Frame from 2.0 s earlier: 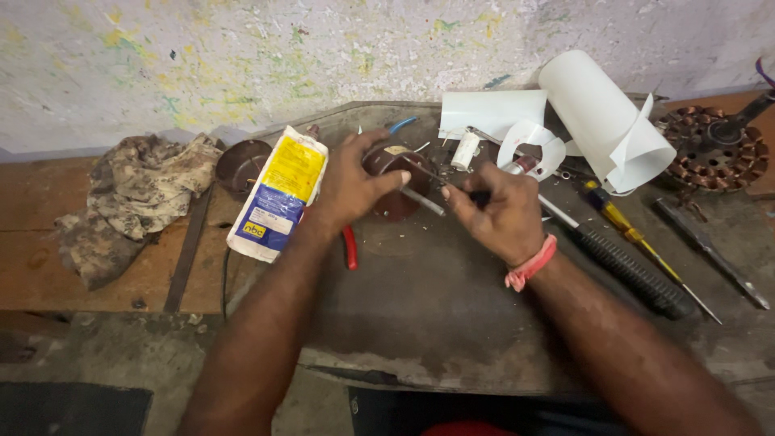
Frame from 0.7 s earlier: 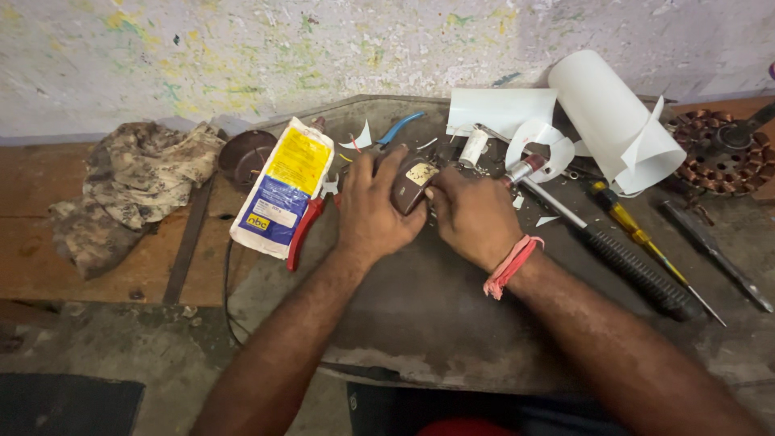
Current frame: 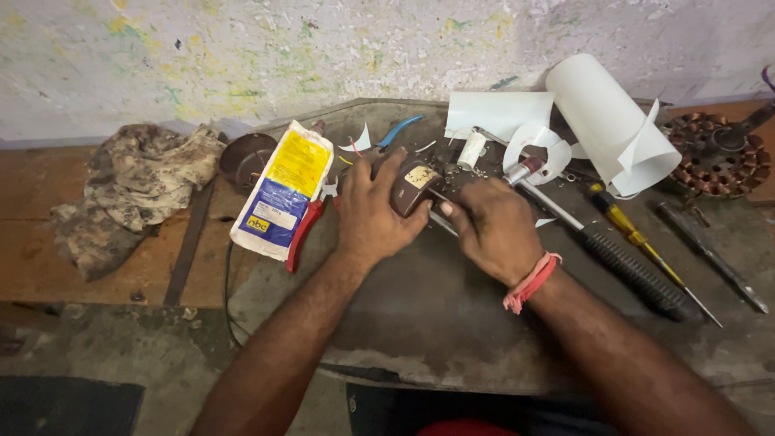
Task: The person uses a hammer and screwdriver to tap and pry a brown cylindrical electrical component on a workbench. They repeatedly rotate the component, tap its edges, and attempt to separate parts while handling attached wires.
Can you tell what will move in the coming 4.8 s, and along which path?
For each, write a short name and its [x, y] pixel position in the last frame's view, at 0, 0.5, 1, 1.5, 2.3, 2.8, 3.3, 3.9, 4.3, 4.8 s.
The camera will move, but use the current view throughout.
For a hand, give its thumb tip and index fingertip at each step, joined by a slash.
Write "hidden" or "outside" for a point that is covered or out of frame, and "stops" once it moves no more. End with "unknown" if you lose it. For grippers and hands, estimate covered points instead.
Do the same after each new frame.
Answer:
brown cylindrical motor with wires: [411, 188] [410, 188] [410, 187] [411, 187] [393, 191] [390, 189] [379, 203] [376, 199] stops
left hand: [426, 205]/[402, 150] [424, 207]/[400, 149] [431, 209]/[403, 148] [441, 191]/[405, 152] [355, 160]/[414, 140] [398, 176]/[362, 139] [376, 209]/[352, 161] [376, 209]/[348, 159] [375, 213]/[345, 164] [369, 213]/[340, 167]
right hand: [448, 209]/[460, 208] [433, 201]/[443, 196] [439, 174]/[446, 200] [487, 148]/[479, 175] [498, 149]/[511, 146] [479, 177]/[480, 172] [445, 171]/[430, 146] [486, 157]/[484, 152] [444, 169]/[435, 152] [432, 167]/[417, 151]

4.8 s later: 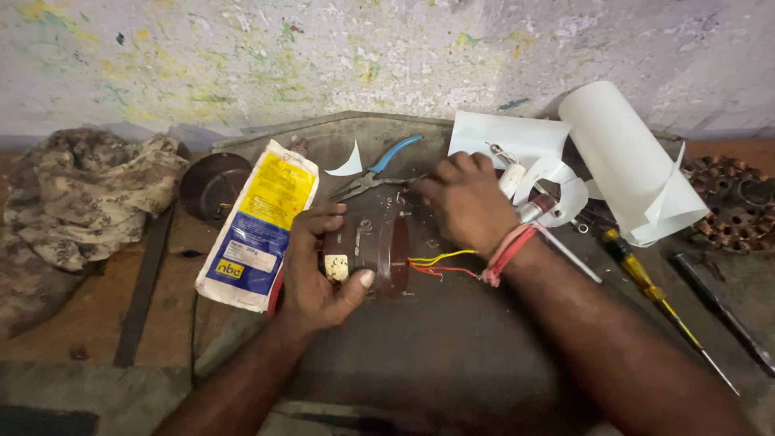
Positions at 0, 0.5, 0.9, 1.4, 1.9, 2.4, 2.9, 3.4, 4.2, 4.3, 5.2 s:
brown cylindrical motor with wires: [369, 252] [373, 251] [374, 246] [380, 243] [379, 240] [379, 241] [378, 240] [382, 241] [380, 243] [385, 241] [389, 245]
left hand: [367, 270]/[334, 218] [369, 263]/[337, 216] [373, 244]/[354, 198] [376, 228]/[350, 183] [362, 220]/[330, 227] [362, 224]/[330, 228] [362, 223]/[330, 226] [364, 224]/[332, 231] [369, 225]/[337, 226] [370, 224]/[339, 227] [374, 229]/[343, 234]
right hand: [435, 205]/[418, 185] [435, 208]/[431, 196] [489, 155]/[498, 159] [438, 219]/[434, 212] [416, 224]/[416, 210] [417, 225]/[418, 213] [418, 224]/[420, 219] [410, 215]/[426, 196] [443, 227]/[442, 215] [439, 235]/[436, 224] [441, 244]/[442, 235]

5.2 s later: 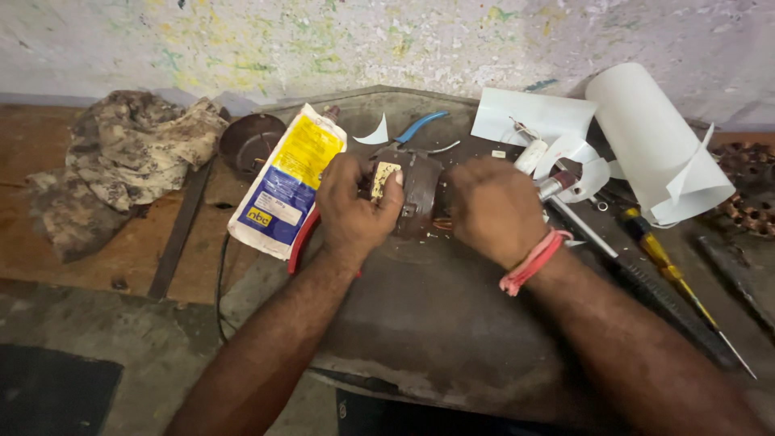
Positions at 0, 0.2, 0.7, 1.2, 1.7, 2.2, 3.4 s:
right hand: [458, 195]/[460, 186] [462, 192]/[460, 181] [457, 213]/[459, 193] [459, 193]/[464, 187] [457, 208]/[458, 193] [457, 199]/[459, 192] [474, 137]/[479, 153]

